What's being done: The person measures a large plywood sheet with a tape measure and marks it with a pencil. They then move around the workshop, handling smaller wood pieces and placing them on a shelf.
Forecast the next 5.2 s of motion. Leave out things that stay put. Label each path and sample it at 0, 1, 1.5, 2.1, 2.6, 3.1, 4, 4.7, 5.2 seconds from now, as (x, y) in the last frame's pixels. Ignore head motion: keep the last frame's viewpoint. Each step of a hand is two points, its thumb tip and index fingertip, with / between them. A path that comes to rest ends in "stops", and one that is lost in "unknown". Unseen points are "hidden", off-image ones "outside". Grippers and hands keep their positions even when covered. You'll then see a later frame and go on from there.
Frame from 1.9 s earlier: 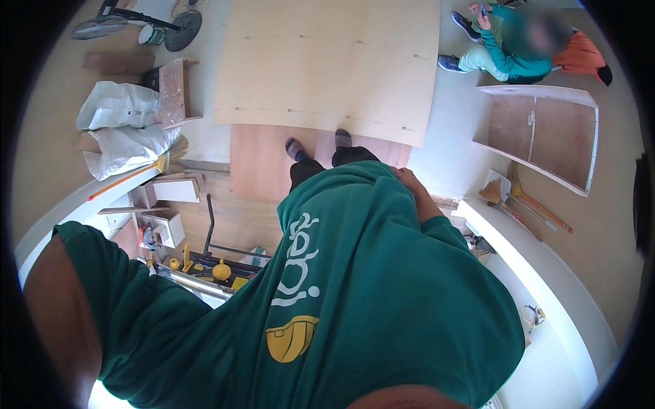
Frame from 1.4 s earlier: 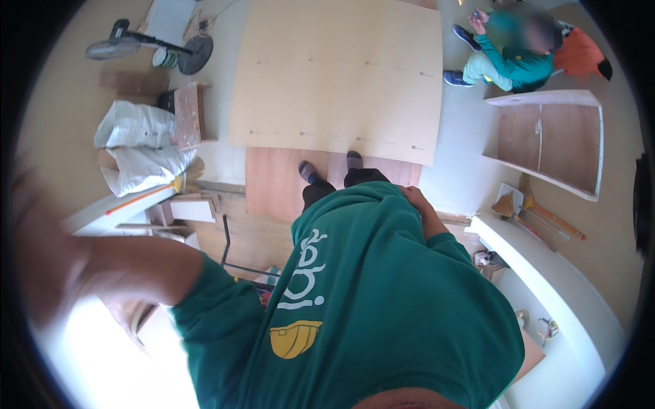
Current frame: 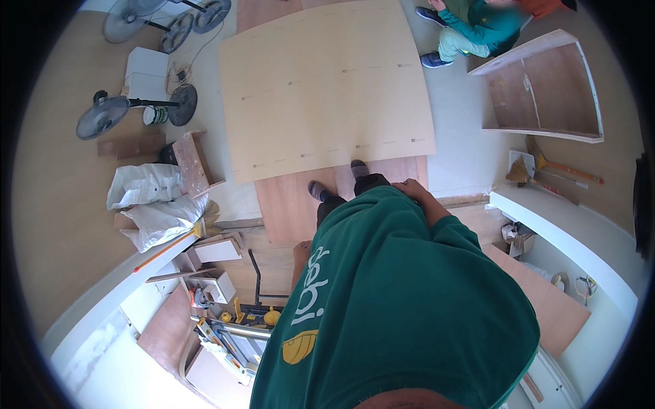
black tape measure: hidden hidden (388, 98) outside outside outside hidden hidden hidden
left hand: (311, 241)/(311, 243) (302, 219)/(301, 222) (292, 153)/(289, 156) outside outside outside unknown
right hand: (392, 185)/(403, 188) (397, 180)/(406, 176) (375, 85)/(382, 98) outside outside outside outside outside unknown

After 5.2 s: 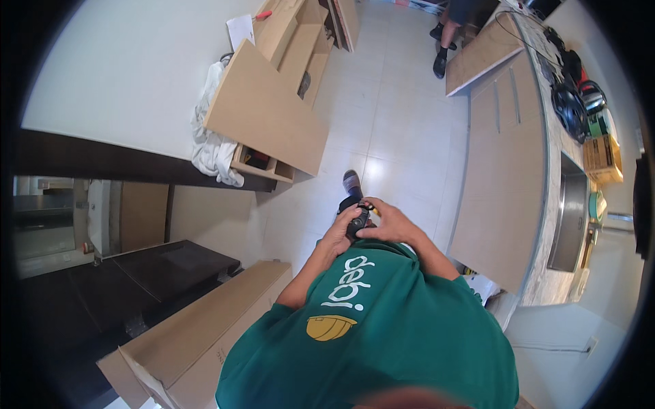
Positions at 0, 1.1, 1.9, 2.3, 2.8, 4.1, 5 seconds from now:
black tape measure: (359, 223) (525, 111) (559, 139) (561, 134) hidden hidden hidden
yellow pencil: (374, 211) hidden hidden (539, 112) (416, 83) (369, 43) (401, 65)
light wooden panel: (270, 110) (270, 110) (270, 110) (261, 118) (276, 116) (317, 130) (316, 132)
left hand: (355, 210)/(363, 210) (319, 156)/(318, 161) (326, 101)/(318, 107) (226, 83)/(209, 83) (268, 87)/(255, 87) (327, 88)/(315, 100) (324, 86)/(311, 96)
right hand: (361, 235)/(368, 203) (514, 113)/(527, 112) (556, 135)/(566, 136) (533, 110)/(538, 111) (411, 86)/(410, 85) (355, 33)/(347, 36) (388, 60)/(388, 64)

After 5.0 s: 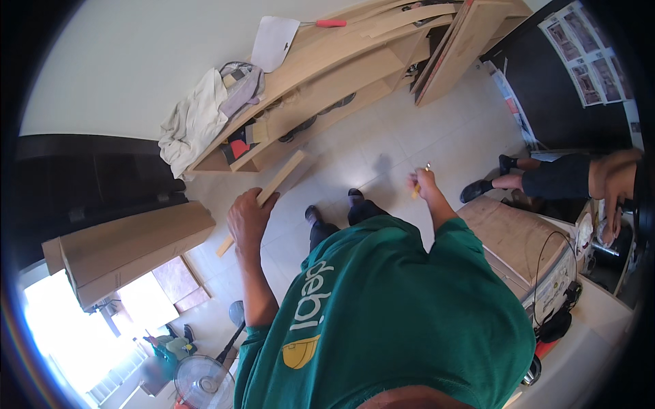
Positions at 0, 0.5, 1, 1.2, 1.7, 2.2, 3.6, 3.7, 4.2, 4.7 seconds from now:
yellow pencil: (420, 184) (420, 221) (416, 217) (413, 219) (409, 216) (406, 206) (369, 218) (367, 218) (359, 201) (359, 168)
light wooden panel: (270, 192) (261, 166) (253, 156) (257, 155) (260, 163) (278, 164) (304, 207) (302, 208) (312, 195) (324, 173)
left hand: (275, 196)/(259, 193) (249, 167)/(231, 166) (233, 149)/(216, 149) (234, 150)/(218, 150) (238, 170)/(229, 162) (266, 155)/(260, 155) (231, 241)/(234, 235) (228, 242)/(231, 236) (228, 243)/(238, 240) (237, 228)/(245, 229)
right hand: (415, 168)/(412, 171) (414, 224)/(415, 228) (411, 221)/(412, 225) (409, 224)/(410, 229) (404, 219)/(405, 222) (401, 207)/(400, 212) (369, 198)/(368, 206) (366, 198)/(365, 205) (347, 187)/(353, 194) (347, 159)/(349, 165)

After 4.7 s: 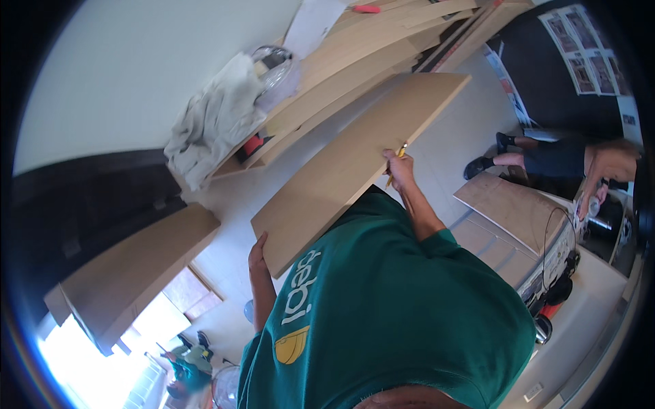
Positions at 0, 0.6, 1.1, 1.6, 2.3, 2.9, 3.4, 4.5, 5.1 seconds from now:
yellow pencil: (397, 161) (387, 139) (342, 100) (329, 87) (366, 86) (368, 77) (372, 85) (348, 86) (331, 74)
light wooden panel: (351, 164) (356, 134) (341, 106) (354, 78) (319, 115) (327, 107) (326, 106) (336, 97) (340, 85)
left hand: (264, 232)/(272, 231) (265, 236)/(271, 237) (238, 207)/(244, 210) (214, 185)/(220, 189) (228, 179)/(238, 177) (261, 132)/(261, 144) (266, 136)/(264, 139) (237, 161)/(236, 159) (218, 179)/(211, 175)
right hand: (385, 152)/(386, 157) (373, 134)/(375, 141) (336, 103)/(339, 109) (322, 91)/(329, 92) (351, 74)/(353, 78) (355, 62)/(354, 64) (359, 68)/(359, 73) (338, 77)/(338, 85) (327, 74)/(334, 81)

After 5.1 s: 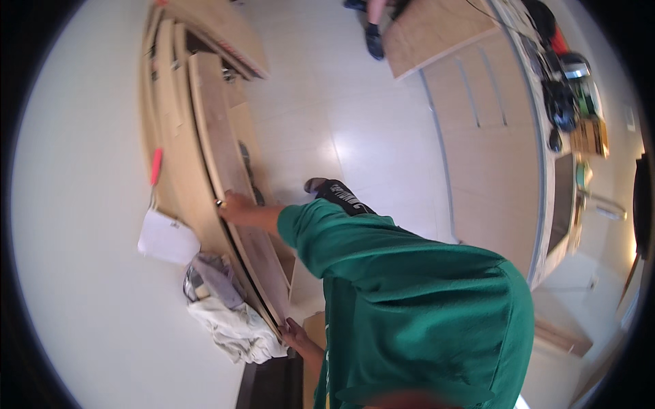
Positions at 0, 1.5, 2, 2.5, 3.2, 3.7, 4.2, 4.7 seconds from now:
yellow pencil: (221, 203) (235, 202) (235, 202) (240, 200) (241, 197) (256, 190) (290, 183) (307, 179)
light wooden panel: (235, 189) (239, 193) (238, 194) (239, 194) (239, 191) (250, 190) (268, 187) (274, 184)
left hand: (287, 320)/(282, 322) (281, 327)/(281, 320) (281, 328)/(281, 321) (282, 328)/(282, 322) (285, 328)/(294, 319) (301, 319)/(300, 311) (324, 306)/(321, 298) (327, 304)/(327, 302)
right hand: (220, 210)/(229, 200) (222, 208)/(232, 190) (222, 210)/(232, 195) (224, 211)/(232, 191) (230, 209)/(238, 190) (249, 198)/(258, 193) (275, 188)/(284, 188) (291, 182)/(297, 182)

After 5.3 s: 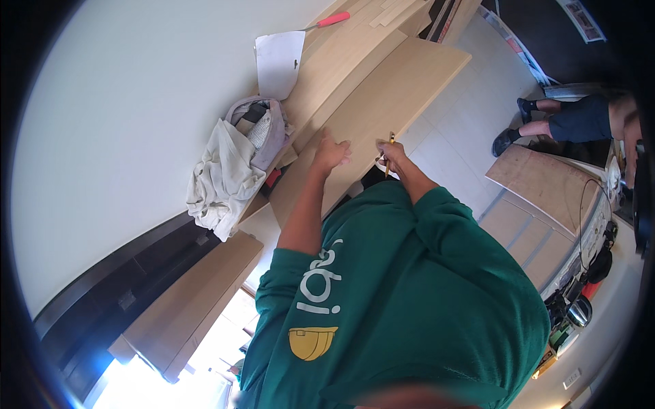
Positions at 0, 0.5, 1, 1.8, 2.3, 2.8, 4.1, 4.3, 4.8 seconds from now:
yellow pencil: (389, 154) (389, 156) (389, 155) (389, 153) (389, 154) (391, 153) (392, 151) (387, 148) (372, 135)
left hand: (345, 145)/(330, 133) (309, 237)/(309, 235) (299, 240)/(308, 240) (316, 240)/(317, 239) (314, 238)/(316, 238) (303, 235)/(314, 236) (301, 230)/(309, 228) (296, 229)/(305, 226) (272, 223)/(281, 218)
right hand: (376, 143)/(379, 147) (376, 143)/(379, 147) (376, 142)/(379, 146) (376, 142)/(378, 145) (377, 143)/(380, 146) (378, 141)/(381, 144) (376, 137)/(380, 142) (374, 135)/(376, 141) (354, 120)/(361, 132)

